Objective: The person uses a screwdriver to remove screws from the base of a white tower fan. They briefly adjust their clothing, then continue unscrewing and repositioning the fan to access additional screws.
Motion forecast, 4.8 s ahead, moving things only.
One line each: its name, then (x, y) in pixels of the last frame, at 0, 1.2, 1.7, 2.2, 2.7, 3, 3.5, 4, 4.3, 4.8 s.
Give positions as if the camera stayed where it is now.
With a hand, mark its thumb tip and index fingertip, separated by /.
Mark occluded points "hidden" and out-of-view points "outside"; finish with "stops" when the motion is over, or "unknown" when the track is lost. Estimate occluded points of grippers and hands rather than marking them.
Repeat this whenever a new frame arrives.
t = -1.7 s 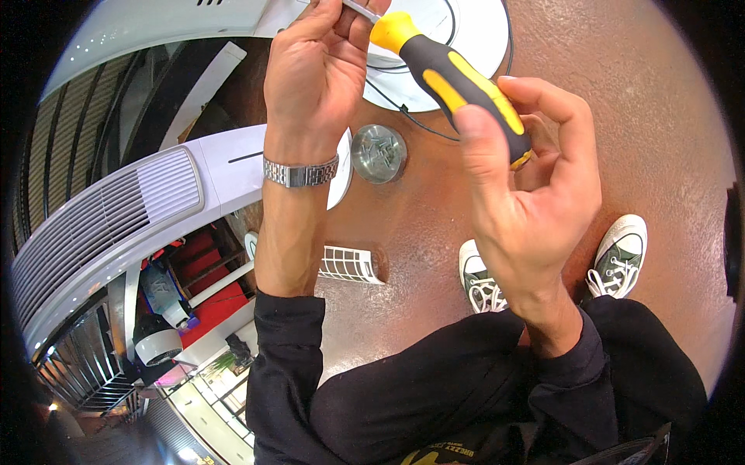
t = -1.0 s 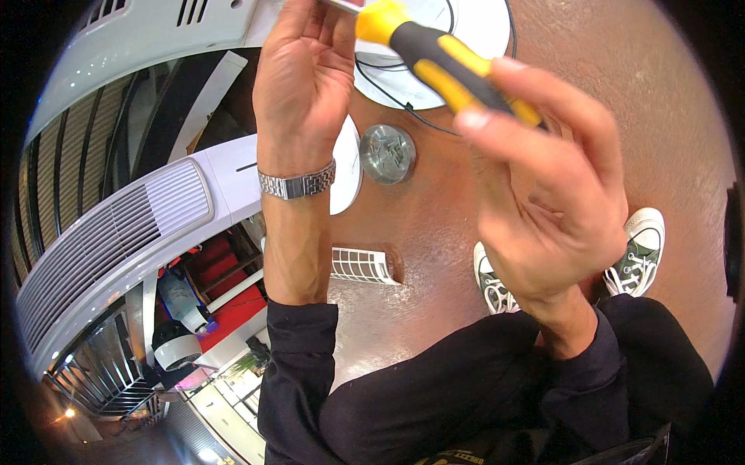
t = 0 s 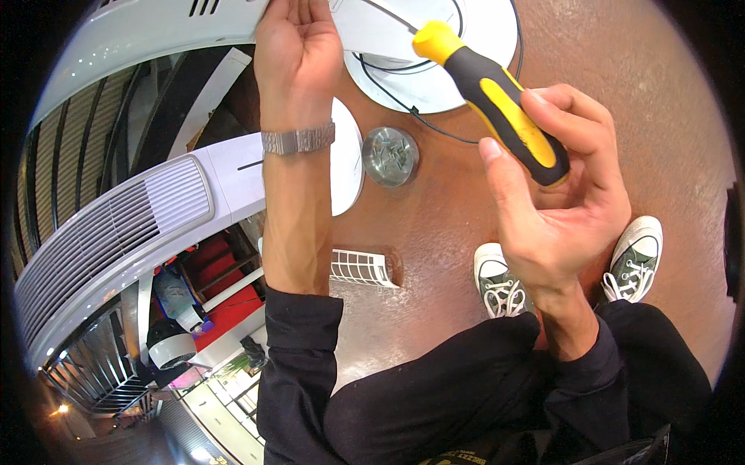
yellow and black screwdriver: (470, 70) (559, 60) (548, 60) (551, 59) (560, 64) (568, 64) (564, 58) (504, 60) (486, 50) (479, 43)
left hand: outside outside outside outside outside outside outside (251, 33)/outside (239, 42)/outside (236, 39)/outside
right hand: (498, 148)/(524, 99) (588, 135)/(613, 90) (581, 134)/(603, 88) (582, 135)/(606, 90) (589, 137)/(613, 92) (596, 137)/(617, 93) (596, 131)/(618, 88) (533, 159)/(569, 79) (514, 143)/(554, 63) (509, 132)/(545, 46)

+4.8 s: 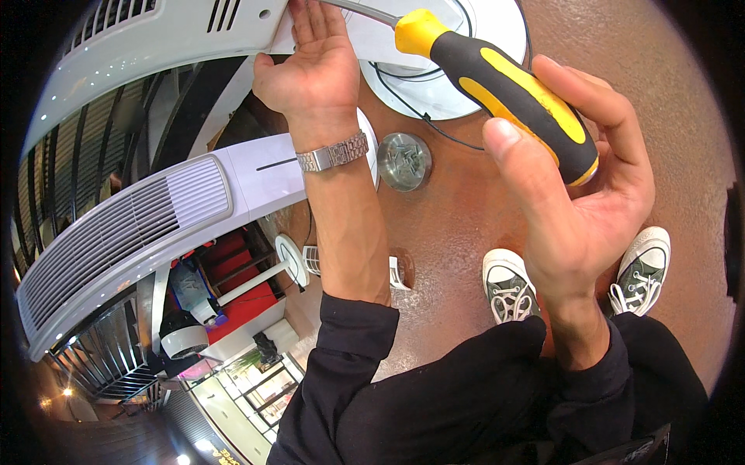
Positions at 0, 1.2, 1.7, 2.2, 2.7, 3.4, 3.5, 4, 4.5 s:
yellow and black screwdriver: (462, 59) (442, 58) (440, 62) (436, 58) (435, 57) (428, 52) (437, 42) (447, 37) (442, 72)
left hand: (252, 48)/outside (234, 69)/outside (239, 54)/outside (249, 37)/outside (247, 39)/outside (245, 40)/outside (251, 39)/outside (281, 6)/outside (296, 4)/outside
right hand: (492, 143)/(528, 57) (475, 129)/(495, 51) (489, 154)/(478, 111) (482, 145)/(471, 87) (477, 141)/(467, 79) (469, 127)/(467, 50) (464, 113)/(488, 29) (483, 112)/(493, 41) (475, 132)/(453, 87)

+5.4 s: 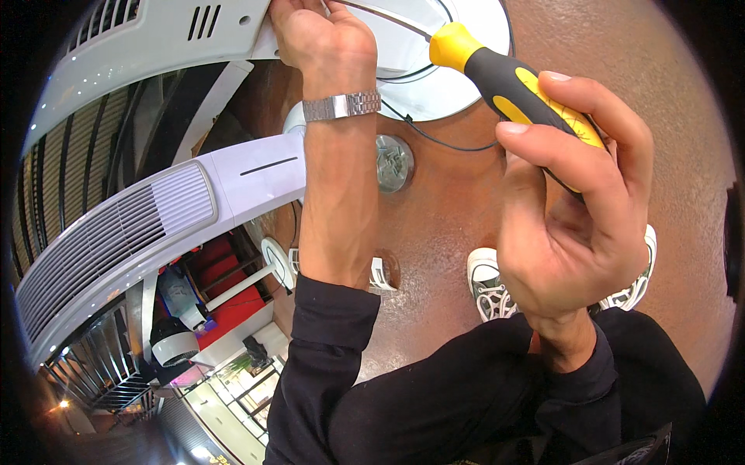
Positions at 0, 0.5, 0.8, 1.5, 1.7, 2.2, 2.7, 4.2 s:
yellow and black screwdriver: (495, 73) (457, 54) (439, 54) (432, 47) (440, 44) (446, 47) (437, 43) (431, 40)
left hand: outside (273, 9)/outside (276, 4)/outside (277, 3)/outside outside outside (279, 1)/outside (276, 4)/outside
right hand: (521, 146)/(507, 128) (480, 117)/(469, 63) (456, 109)/(453, 55) (458, 101)/(456, 44) (464, 89)/(484, 38) (469, 98)/(479, 42) (455, 89)/(457, 35) (439, 127)/(508, 41)

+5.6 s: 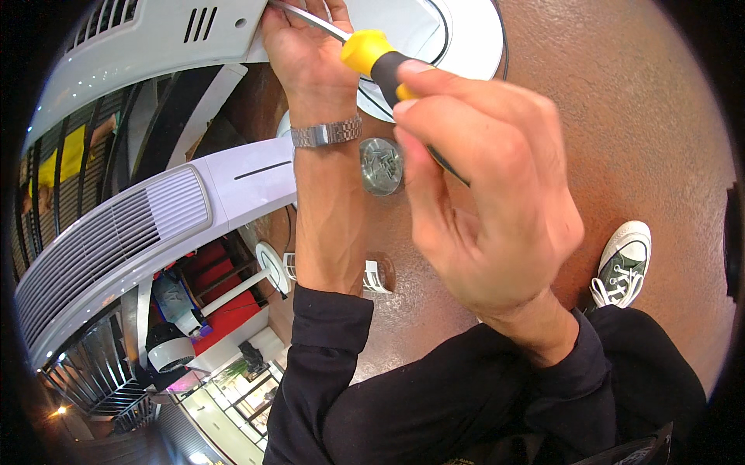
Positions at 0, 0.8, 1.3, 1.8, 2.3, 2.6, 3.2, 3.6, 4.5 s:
yellow and black screwdriver: (393, 73) (397, 86) (393, 72) (431, 91) (510, 141) (515, 138) (406, 104) (400, 102) (342, 132)
white tower fan with rear label: (212, 41) (212, 41) (212, 41) (212, 41) (212, 41) (212, 41) (286, 76) (293, 67) (277, 50)
left hand: (265, 5)/outside outside outside outside (329, 74)/(337, 73) (385, 157)/(384, 160) (283, 36)/(227, 37) (274, 36)/(213, 29) (274, 31)/outside
right hand: (403, 123)/(414, 93) (407, 124)/(385, 107) (404, 130)/(397, 112) (423, 169)/(415, 153) (539, 183)/(521, 174) (543, 171)/(533, 165) (429, 129)/(420, 103) (415, 122)/(416, 89) (350, 165)/(341, 112)

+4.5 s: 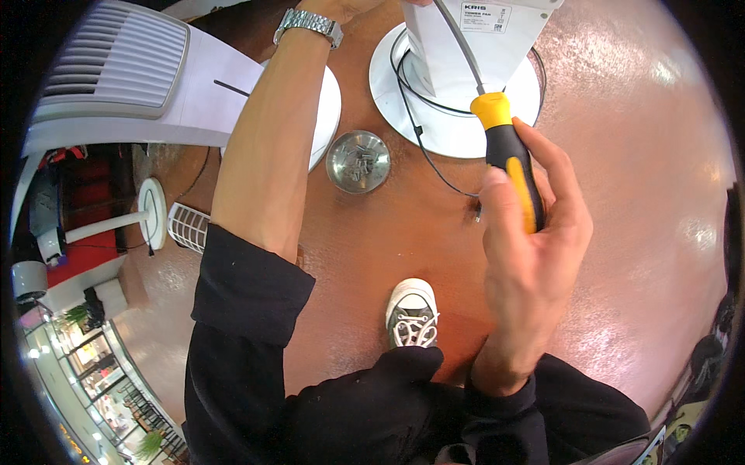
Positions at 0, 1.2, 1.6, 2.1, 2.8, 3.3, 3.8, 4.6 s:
yellow and black screwdriver: (503, 144) (566, 155) (553, 179) (548, 170) (499, 176) (496, 174) (507, 165) (528, 163)
white tower fan with rear label: (477, 23) (468, 46) (468, 48) (474, 54) (466, 98) (463, 94) (478, 16) outside
left hand: outside (435, 1)/outside (435, 4)/outside (434, 1)/outside outside outside (426, 2)/outside (438, 7)/outside
right hand: (496, 175)/(507, 127) (556, 177)/(589, 156) (552, 204)/(574, 173) (545, 194)/(562, 165) (510, 205)/(508, 173) (523, 206)/(514, 173) (510, 187)/(515, 148) (547, 169)/(533, 124)

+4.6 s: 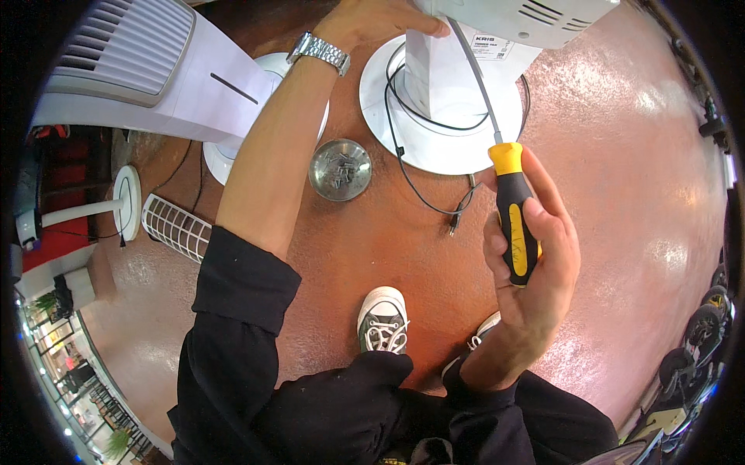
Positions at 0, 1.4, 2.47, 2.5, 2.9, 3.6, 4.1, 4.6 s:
yellow and black screwdriver: (511, 188) (447, 173) (441, 172) (442, 169) (442, 167) (449, 168) (434, 166) (423, 166)
left hand: (443, 28)/outside (445, 40)/(466, 51) (439, 42)/(449, 55) (441, 39)/(452, 53) (452, 48)/(455, 60) (457, 47)/(465, 57) (452, 42)/(456, 52) (451, 47)/(458, 56)
right hand: (529, 197)/(519, 152) (469, 240)/(456, 204) (464, 219)/(416, 185) (469, 218)/(420, 183) (495, 210)/(447, 181) (489, 221)/(442, 189) (467, 210)/(418, 185) (454, 212)/(413, 180)

